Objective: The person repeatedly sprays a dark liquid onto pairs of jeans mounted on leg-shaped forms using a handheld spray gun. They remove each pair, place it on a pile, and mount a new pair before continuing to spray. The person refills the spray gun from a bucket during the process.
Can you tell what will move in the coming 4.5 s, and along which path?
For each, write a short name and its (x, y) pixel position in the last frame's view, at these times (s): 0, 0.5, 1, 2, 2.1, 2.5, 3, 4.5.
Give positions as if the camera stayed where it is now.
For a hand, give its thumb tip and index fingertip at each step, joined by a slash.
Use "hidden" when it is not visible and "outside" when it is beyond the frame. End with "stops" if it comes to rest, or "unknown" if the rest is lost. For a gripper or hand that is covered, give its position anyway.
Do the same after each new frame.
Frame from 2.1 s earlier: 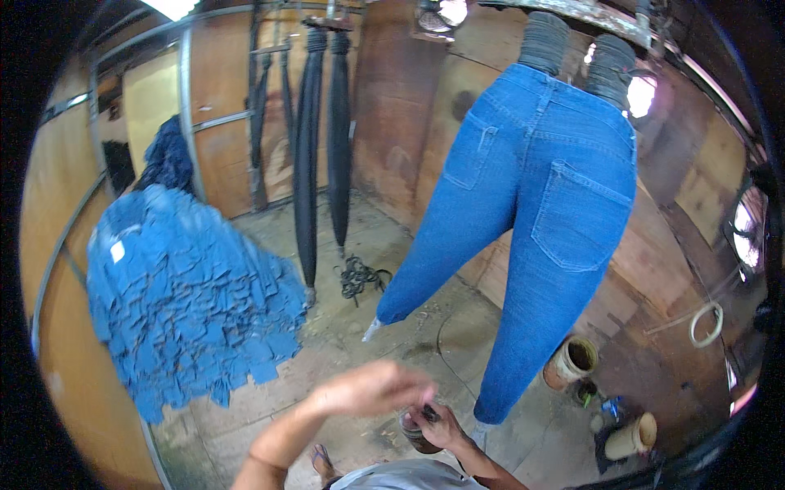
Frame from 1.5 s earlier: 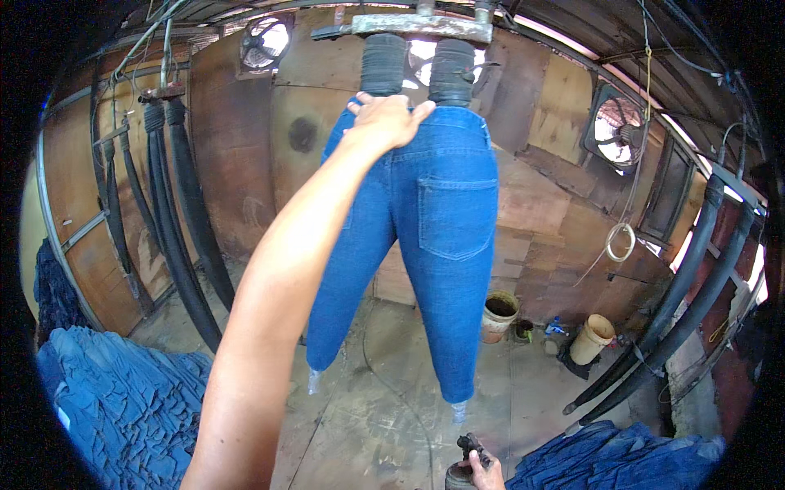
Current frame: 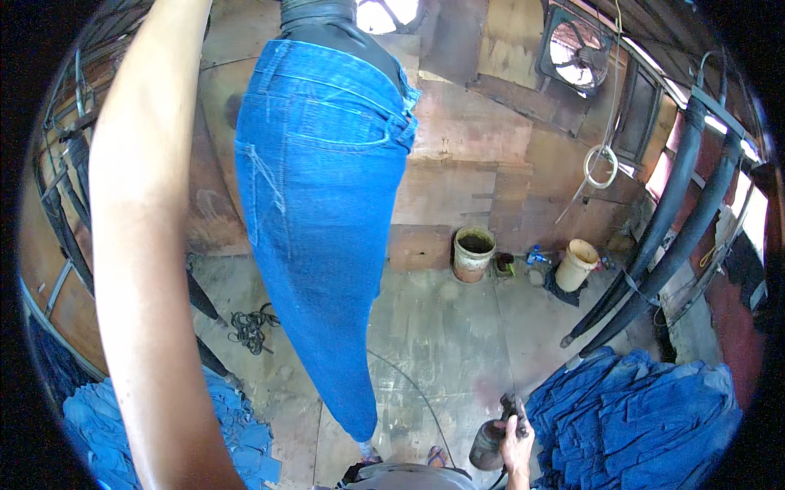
blue jeans: (338, 207) (326, 209) (330, 205) (331, 204) (332, 202) (337, 204) (340, 208) (346, 263)
spray gun with metal cup: (498, 435) (541, 400) (496, 401) (450, 377) (459, 363) (463, 410) (394, 434) (411, 478)
black inflatable leg form: (340, 37) (343, 65) (328, 95) (297, 108) (293, 108) (283, 109) (330, 113) (368, 473)
right hand: (511, 417)/(520, 400) (558, 405)/(574, 379) (505, 383)/(518, 361) (452, 357)/(465, 337) (475, 367)/(492, 335) (474, 383)/(476, 369) (405, 443)/(413, 392) (407, 463)/(417, 437)

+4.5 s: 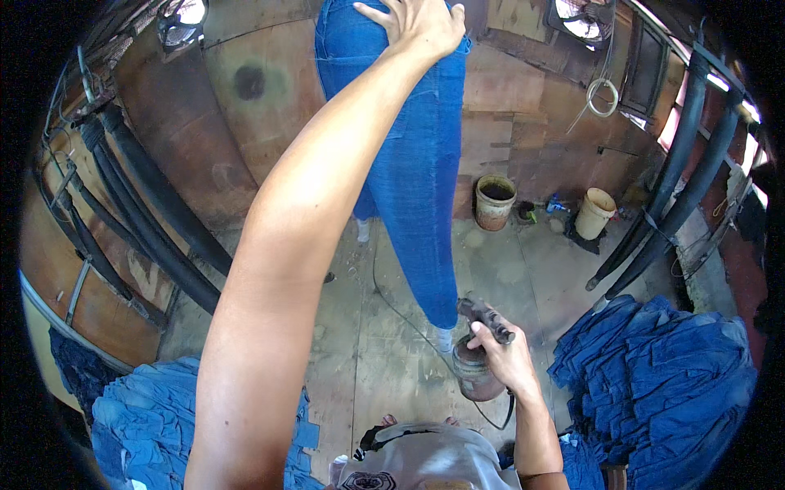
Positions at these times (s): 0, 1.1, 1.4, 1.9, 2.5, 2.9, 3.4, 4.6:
blue jeans: (415, 153) (369, 126) (367, 128) (352, 134) (363, 135) (356, 150) (338, 151) (367, 122)
spray gun with metal cup: (480, 349) (511, 236) (487, 239) (477, 155) (478, 220) (454, 302) (421, 302) (519, 283)
black inflatable leg form: (444, 337) outside outside outside outside outside outside outside
left hand: (451, 8)/outside (411, 3)/outside outside outside outside outside outside outside
right hand: (477, 326)/(481, 305) (517, 235)/(527, 203) (487, 220)/(496, 187) (482, 153)/(494, 117) (504, 211)/(495, 189) (444, 273)/(446, 250) (413, 284)/(420, 253) (528, 266)/(527, 245)

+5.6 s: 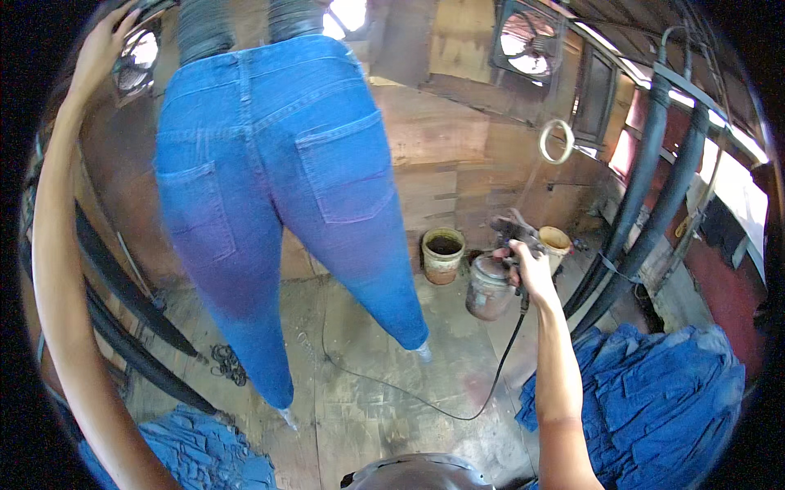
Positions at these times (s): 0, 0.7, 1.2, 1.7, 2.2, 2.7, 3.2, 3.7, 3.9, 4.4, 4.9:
blue jeans: hidden (300, 213) (347, 191) (392, 194) (372, 213) (330, 225) (320, 239) (313, 242) stops
spray gun with metal cup: (499, 267) (516, 267) stops
black inflatable leg form: hidden (184, 86) (141, 62) stops
right hand: (515, 242)/(508, 246) (518, 311)/(532, 295) (449, 319)/(438, 317) (407, 369)/(399, 370) (440, 365)/(437, 365) (448, 408)/(445, 412) (427, 440)/(430, 438) (450, 439)/(450, 436) (455, 439)/(456, 436) (442, 435)/(444, 431) (437, 431)/(439, 429)

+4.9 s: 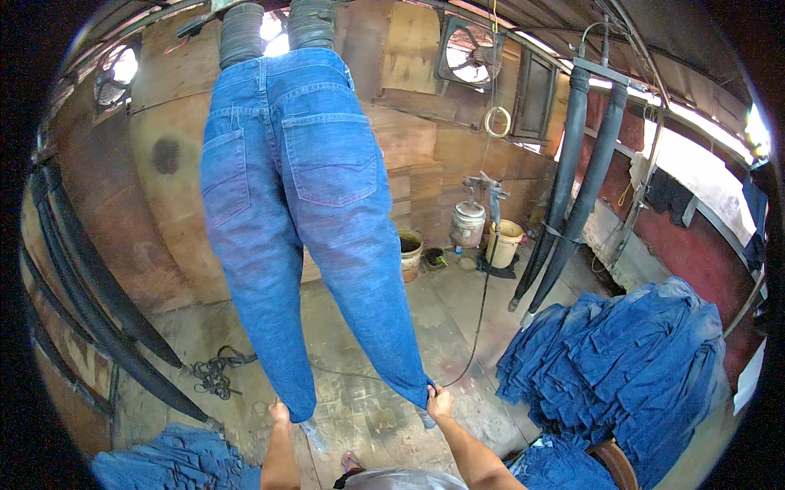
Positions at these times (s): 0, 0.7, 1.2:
blue jeans: (300, 227) (302, 226) (348, 217)
left hand: (279, 390)/(285, 392) (284, 398)/(291, 403) (294, 388)/(303, 399)
right hand: (431, 387)/(431, 386) (430, 386)/(429, 386) (412, 373)/(416, 370)

